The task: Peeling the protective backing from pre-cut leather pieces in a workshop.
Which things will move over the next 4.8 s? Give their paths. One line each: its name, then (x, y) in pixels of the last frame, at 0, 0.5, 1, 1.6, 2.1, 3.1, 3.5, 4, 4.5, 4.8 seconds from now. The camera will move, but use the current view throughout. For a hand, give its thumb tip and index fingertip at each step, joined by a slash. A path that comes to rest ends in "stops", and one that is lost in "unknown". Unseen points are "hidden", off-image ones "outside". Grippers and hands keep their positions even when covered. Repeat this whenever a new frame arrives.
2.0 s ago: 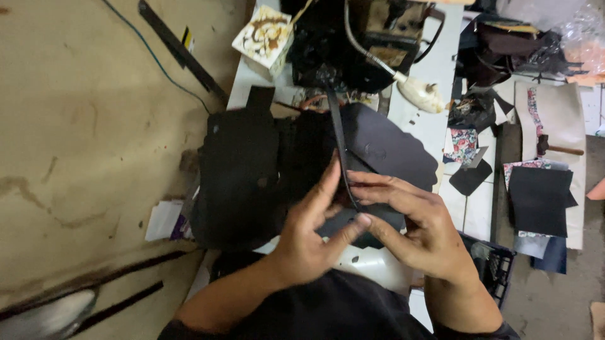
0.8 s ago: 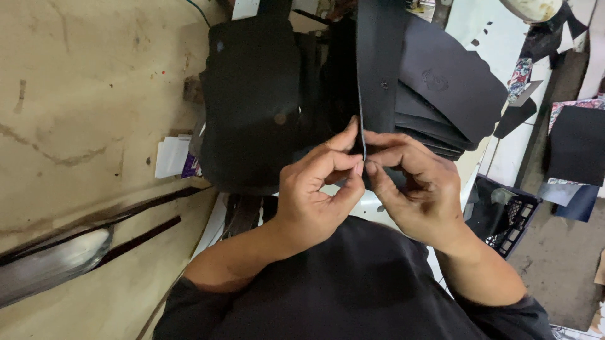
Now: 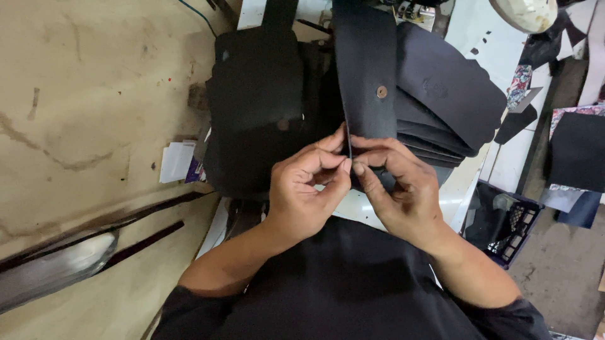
black leather flap with metal snap: (367, 83) (372, 78) (364, 84) (356, 84) (362, 82) (420, 41) (394, 74) (390, 70) (378, 71) (376, 71)
dark leather piece with white strip: (342, 94) (348, 90) (340, 94) (330, 100) (333, 94) (376, 59) (353, 83) (350, 82) (343, 84) (342, 85)
left hand: (350, 168)/(350, 162) (346, 167)/(350, 159) (345, 168)/(346, 161) (340, 170)/(341, 161) (342, 156)/(332, 140) (367, 129)/(368, 93) (355, 139)/(362, 109) (348, 143)/(354, 121) (344, 144)/(347, 127) (345, 140)/(343, 128)
right hand: (358, 167)/(355, 164) (360, 162)/(357, 158) (354, 165)/(350, 160) (346, 166)/(343, 159) (346, 172)/(340, 167) (397, 122)/(390, 107) (370, 123)/(363, 113) (361, 128)/(354, 117) (358, 130)/(348, 122) (359, 128)/(348, 115)

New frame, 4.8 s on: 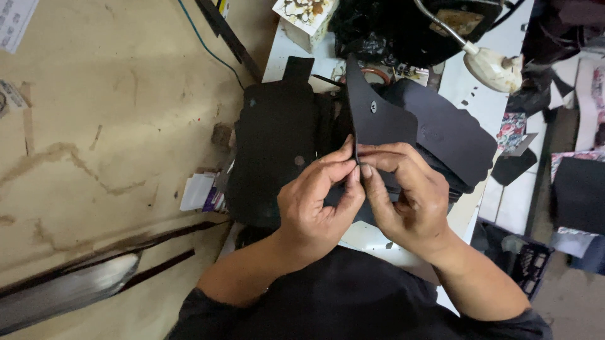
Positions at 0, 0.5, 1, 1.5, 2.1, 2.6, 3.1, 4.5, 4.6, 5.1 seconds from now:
black leather flap with metal snap: (380, 121) (370, 127) (373, 127) (375, 130) (379, 121) (372, 125) (383, 133) (434, 138) (431, 138) (428, 148)
dark leather piece with white strip: (354, 130) (351, 133) (356, 133) (362, 135) (362, 128) (354, 135) (375, 150) (385, 162) (384, 162) (378, 170)
left hand: (356, 173)/(354, 163) (351, 172)/(349, 166) (351, 169)/(352, 163) (354, 167)/(356, 163) (354, 164)/(358, 159) (357, 158)/(350, 167) (374, 173)/(361, 186) (380, 155)/(402, 127) (372, 155)/(391, 118) (392, 155)/(401, 103)
right hand: (367, 163)/(358, 153) (360, 166)/(354, 158) (369, 161)/(360, 154) (366, 164)/(362, 156) (366, 161)/(363, 154) (369, 161)/(366, 161) (382, 164)/(391, 138) (465, 131)/(439, 151) (453, 137)/(432, 154) (420, 163)/(402, 168)

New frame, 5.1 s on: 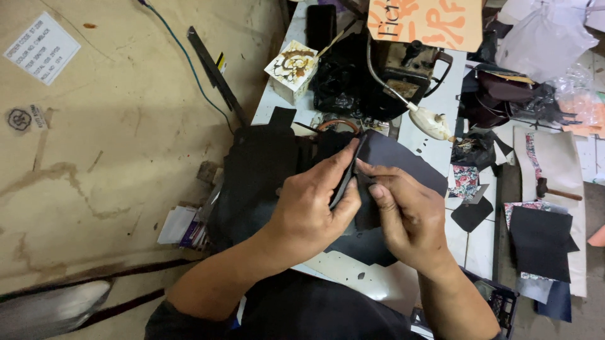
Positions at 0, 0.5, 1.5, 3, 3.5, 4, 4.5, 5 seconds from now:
black leather flap with metal snap: (380, 170) (379, 179) (370, 158) (382, 186) (419, 177) (356, 179) (369, 200) (368, 203)
dark leather piece with white strip: (344, 187) (350, 197) (334, 181) (344, 208) (335, 196) (313, 208) (334, 217) (334, 205)
left hand: (355, 175)/(359, 137) (345, 172)/(357, 145) (348, 170)/(354, 155) (341, 210)/(341, 202) (301, 197)/(303, 188) (323, 180)/(330, 159) (340, 192)/(355, 179) (349, 181)/(356, 162)
right hand: (375, 181)/(362, 187) (392, 174)/(378, 174) (368, 211)/(368, 188) (396, 191)/(374, 169) (457, 167)/(437, 152) (364, 271)/(345, 202) (368, 195)/(358, 179) (366, 203)/(355, 180)

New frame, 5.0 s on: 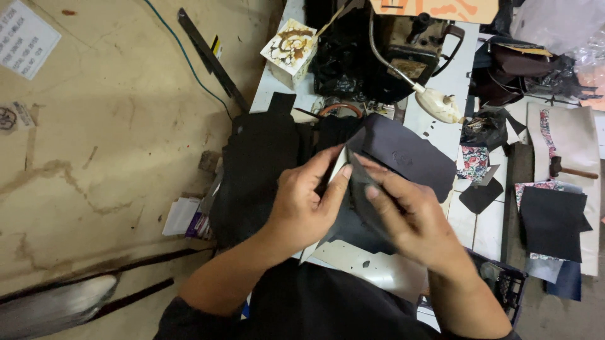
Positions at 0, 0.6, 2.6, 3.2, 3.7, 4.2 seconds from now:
black leather flap with metal snap: (369, 194) (371, 205) (530, 168) (288, 156) (364, 150) (364, 150)
dark leather piece with white strip: (331, 198) (331, 215) (195, 185) (44, 212) (346, 242) (587, 234)
left hand: (346, 173)/(353, 151) (339, 179)/(347, 170) (122, 179)/(123, 182) outside (282, 204)/(286, 189) (369, 216)/(374, 192)
right hand: (365, 194)/(353, 170) (380, 175)/(372, 168) (574, 158)/(563, 141) (291, 244)/(264, 216) (424, 227)/(402, 209) outside

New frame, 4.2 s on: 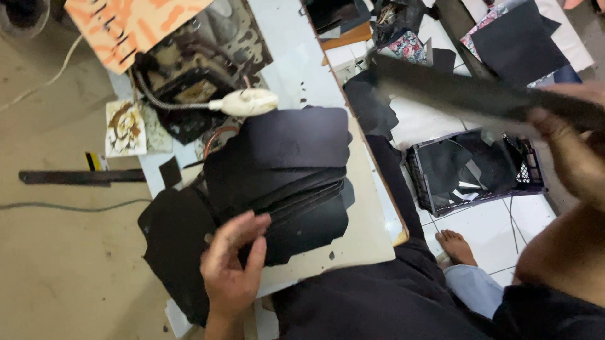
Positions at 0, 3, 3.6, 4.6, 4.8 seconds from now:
black leather flap with metal snap: (284, 140) (198, 173) (202, 154) (188, 176) (181, 191)
plain black leather piece: hidden (200, 244) (209, 204) outside hidden
left hand: (266, 241)/(256, 215) (224, 207)/(233, 189) (228, 190)/(200, 183) (180, 250)/(155, 203) (180, 261)/(119, 215)
right hand: (528, 107)/(528, 93) (237, 223)/(212, 190) (235, 189)/(214, 172) (128, 272)/(120, 235) (133, 284)/(123, 257)

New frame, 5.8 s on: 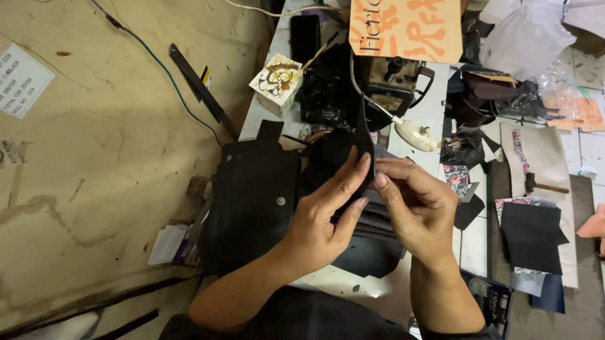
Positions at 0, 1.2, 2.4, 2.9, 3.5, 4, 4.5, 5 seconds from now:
black leather flap with metal snap: (369, 156) hidden (356, 194) (355, 191) (346, 182) (345, 173) (351, 173) (350, 172)
plain black leather piece: (361, 161) (447, 228) (338, 193) (337, 191) (326, 180) (332, 176) (336, 178) (330, 174)
left hand: (362, 200)/(367, 159) (317, 211)/(327, 197) (341, 206)/(344, 196) (344, 210)/(347, 203) (340, 202)/(331, 170) (345, 218)/(333, 206) (340, 228)/(339, 217) (335, 229)/(336, 221)
right hand: (379, 177)/(373, 170) (385, 185)/(389, 157) (352, 207)/(351, 200) (354, 208)/(352, 207) (337, 273)/(339, 192) (351, 229)/(346, 218) (348, 227)/(344, 222) (339, 230)/(337, 225)

